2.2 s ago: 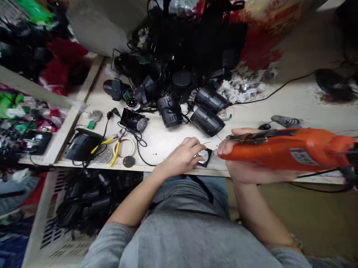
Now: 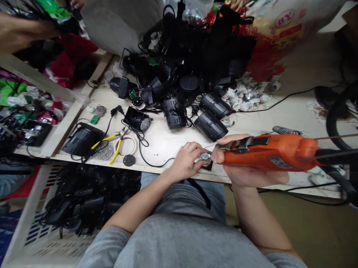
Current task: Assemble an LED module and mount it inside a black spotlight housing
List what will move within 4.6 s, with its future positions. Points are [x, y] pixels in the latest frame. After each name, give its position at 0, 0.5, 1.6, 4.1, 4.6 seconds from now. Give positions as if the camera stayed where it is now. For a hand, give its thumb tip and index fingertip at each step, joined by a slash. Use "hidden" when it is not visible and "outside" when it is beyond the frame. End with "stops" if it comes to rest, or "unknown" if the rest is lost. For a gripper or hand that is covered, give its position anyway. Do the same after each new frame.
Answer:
orange electric screwdriver: [264, 153] [287, 152] [228, 140] [292, 95] [292, 95]
left hand: [206, 160]/[208, 154] [208, 163]/[210, 149] [201, 158]/[194, 162] unknown
right hand: [292, 177]/[228, 142] [325, 175]/[240, 139] [254, 154]/[203, 136] [210, 156]/[209, 152] [202, 156]/[206, 150]

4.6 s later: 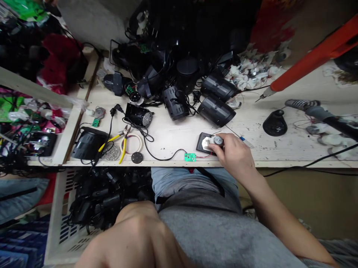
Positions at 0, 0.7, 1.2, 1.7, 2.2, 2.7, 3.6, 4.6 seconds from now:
small silver motor with wires: [218, 140] [221, 163] [231, 151] stops
small white and silver motor: hidden hidden hidden [252, 106] [233, 141] [209, 141] [215, 139] [215, 139]
right hand: [211, 143]/[214, 137] [223, 163]/[215, 157] [247, 132]/[236, 122] [245, 109]/[248, 104] [229, 148]/[231, 138] [212, 143]/[213, 142] unknown

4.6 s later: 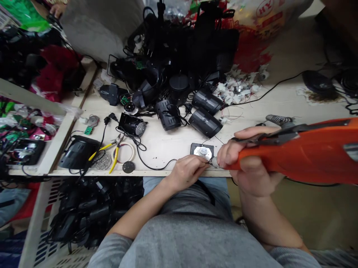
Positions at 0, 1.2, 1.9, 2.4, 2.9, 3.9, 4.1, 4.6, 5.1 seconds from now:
orange electric screwdriver: [299, 153] [289, 132] [283, 133] [268, 130] [260, 129] [239, 125] [231, 125] [228, 120] [262, 103]
left hand: [208, 167]/[207, 171] [209, 156]/[202, 159] [208, 157]/[202, 159] [209, 156]/[204, 159] [209, 158]/[203, 157] [211, 159]/[205, 149] [211, 159]/[204, 150] [212, 160]/[204, 150] [187, 150]/[187, 146]
right hand: [251, 159]/[236, 137] [329, 162]/[244, 123] [319, 161]/[236, 126] [297, 154]/[224, 128] unknown

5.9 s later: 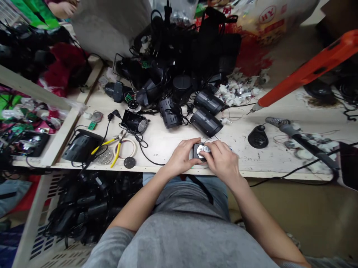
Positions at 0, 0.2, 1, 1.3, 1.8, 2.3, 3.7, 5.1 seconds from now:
white LED plate: [203, 151] [208, 145] [208, 152] stops
small silver motor with wires: [218, 161] [218, 161] [218, 161] [218, 161] [218, 161] hidden [214, 165] [211, 166]
left hand: [203, 162]/[201, 140] [202, 161]/[202, 141] [212, 161]/[209, 146] [210, 160]/[206, 146] [207, 158]/[206, 146] [205, 159]/[206, 147] [211, 165]/[210, 166] [214, 159]/[209, 148]
right hand: [202, 149]/[203, 145] [210, 144]/[208, 139] [209, 146]/[207, 144] [207, 150]/[207, 146] [214, 157]/[216, 152] [210, 167]/[204, 167] unknown

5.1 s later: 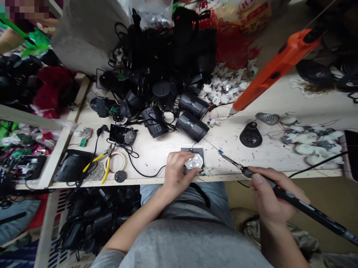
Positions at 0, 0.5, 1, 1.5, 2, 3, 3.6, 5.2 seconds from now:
black soldering iron: hidden hidden [261, 204] [245, 213] [241, 210] [238, 211] [235, 212] [324, 168]
left hand: [202, 168]/[195, 156] [200, 168]/[196, 154] [195, 171]/[193, 152] [195, 170]/[188, 157] [194, 171]/[187, 171] [192, 169]/[189, 170] [190, 170]/[189, 172] [158, 167]/[159, 166]

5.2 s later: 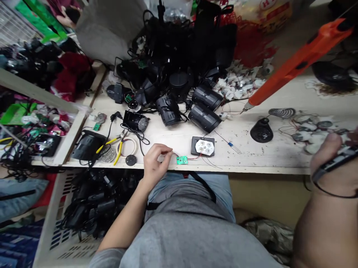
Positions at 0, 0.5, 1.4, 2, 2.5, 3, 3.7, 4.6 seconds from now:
black soldering iron: [338, 159] [249, 186] [258, 194] [263, 198] [301, 176] [308, 171] [258, 198] [249, 193]
left hand: [171, 151]/[172, 151] [210, 166]/[215, 163] [204, 157]/[203, 157] [200, 156]/[200, 160] stops
right hand: [324, 146]/outside [234, 169]/[236, 167] [239, 182]/[235, 164] [240, 180]/[232, 172] [280, 153]/[275, 149] [287, 155]/[284, 144] [237, 180]/[228, 174] [229, 175]/[220, 170]

